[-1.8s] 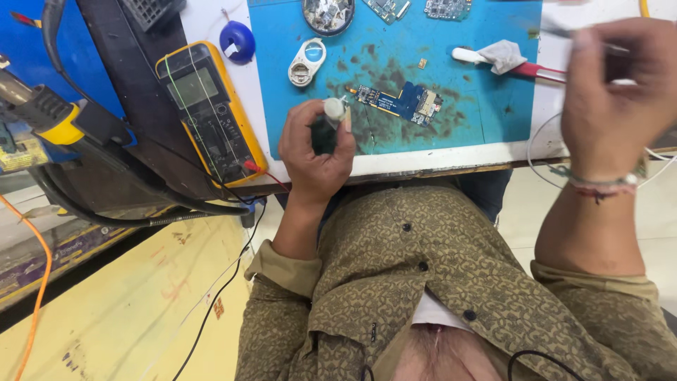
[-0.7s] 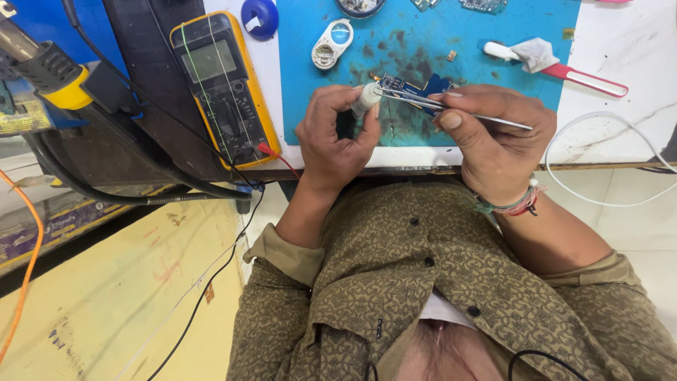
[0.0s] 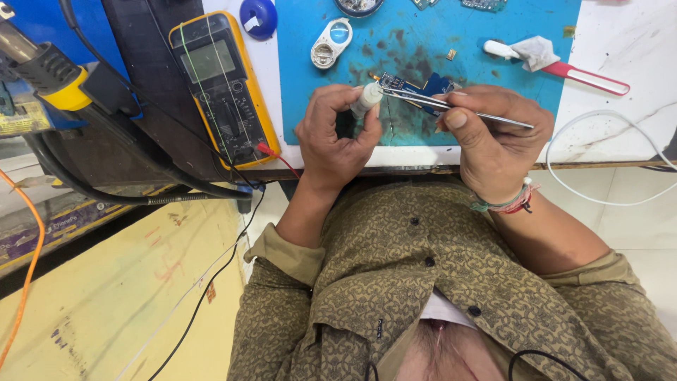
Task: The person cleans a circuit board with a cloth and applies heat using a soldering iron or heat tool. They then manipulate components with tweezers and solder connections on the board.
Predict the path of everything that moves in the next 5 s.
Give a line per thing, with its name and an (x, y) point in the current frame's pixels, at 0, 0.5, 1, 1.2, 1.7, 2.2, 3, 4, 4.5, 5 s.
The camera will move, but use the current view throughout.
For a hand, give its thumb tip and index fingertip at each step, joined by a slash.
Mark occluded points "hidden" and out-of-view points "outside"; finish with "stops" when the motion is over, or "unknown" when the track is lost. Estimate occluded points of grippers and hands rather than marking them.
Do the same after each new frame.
metal tweezers: (455, 108) (452, 110) (501, 105) (543, 99) (494, 100) (455, 103) (444, 104) (448, 107) (447, 105) (442, 105)
clear plastic syringe: (367, 99) (367, 100) (297, 34) (289, 22) stops
blue L-shaped circuit board: (421, 90) (421, 90) (421, 90) (421, 90) (429, 68) (430, 61) stops
left hand: (376, 107)/(356, 92) (377, 106)/(357, 92) (307, 56)/(284, 30) (352, 79)/(341, 44) (394, 104)/(377, 82) (397, 107)/(386, 87) stops
right hand: (455, 113)/(454, 99) (446, 115)/(447, 103) (504, 112)/(505, 105) (547, 104)/(546, 97) (480, 109)/(479, 99) (453, 104)/(456, 102) (448, 108)/(451, 104) stops

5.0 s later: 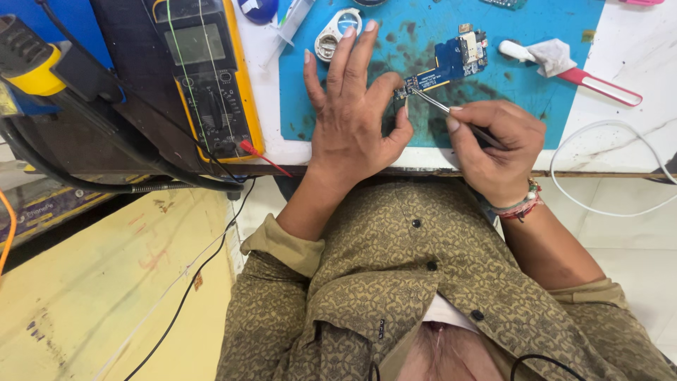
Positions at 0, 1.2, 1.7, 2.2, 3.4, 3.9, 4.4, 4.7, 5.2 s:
metal tweezers: (459, 116) (612, 17) stops
blue L-shaped circuit board: (443, 67) (465, 41) (445, 57) (425, 71) (447, 57) stops
left hand: (404, 110)/(394, 88) (411, 119)/(391, 60) (405, 113)/(394, 70) (402, 106)/(393, 78) (404, 104)/(402, 87) stops

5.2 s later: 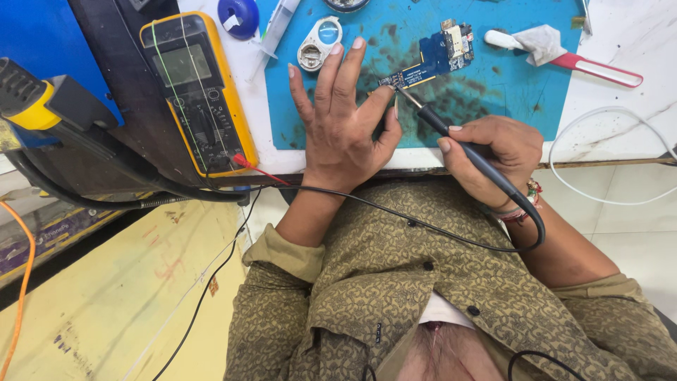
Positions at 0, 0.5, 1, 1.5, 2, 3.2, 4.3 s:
blue L-shaped circuit board: (429, 61) (429, 61) (429, 61) (429, 62) (428, 62) (429, 63) (422, 96)
black corded soldering iron: (465, 146) (468, 147) (467, 147) (466, 147) (466, 148) (491, 132) (479, 133)
right hand: (443, 138)/(457, 133) (448, 136)/(459, 131) (448, 137)/(460, 134) (446, 138)/(458, 133) (447, 139)/(459, 134) (462, 127)/(467, 111) (452, 123)/(461, 116)

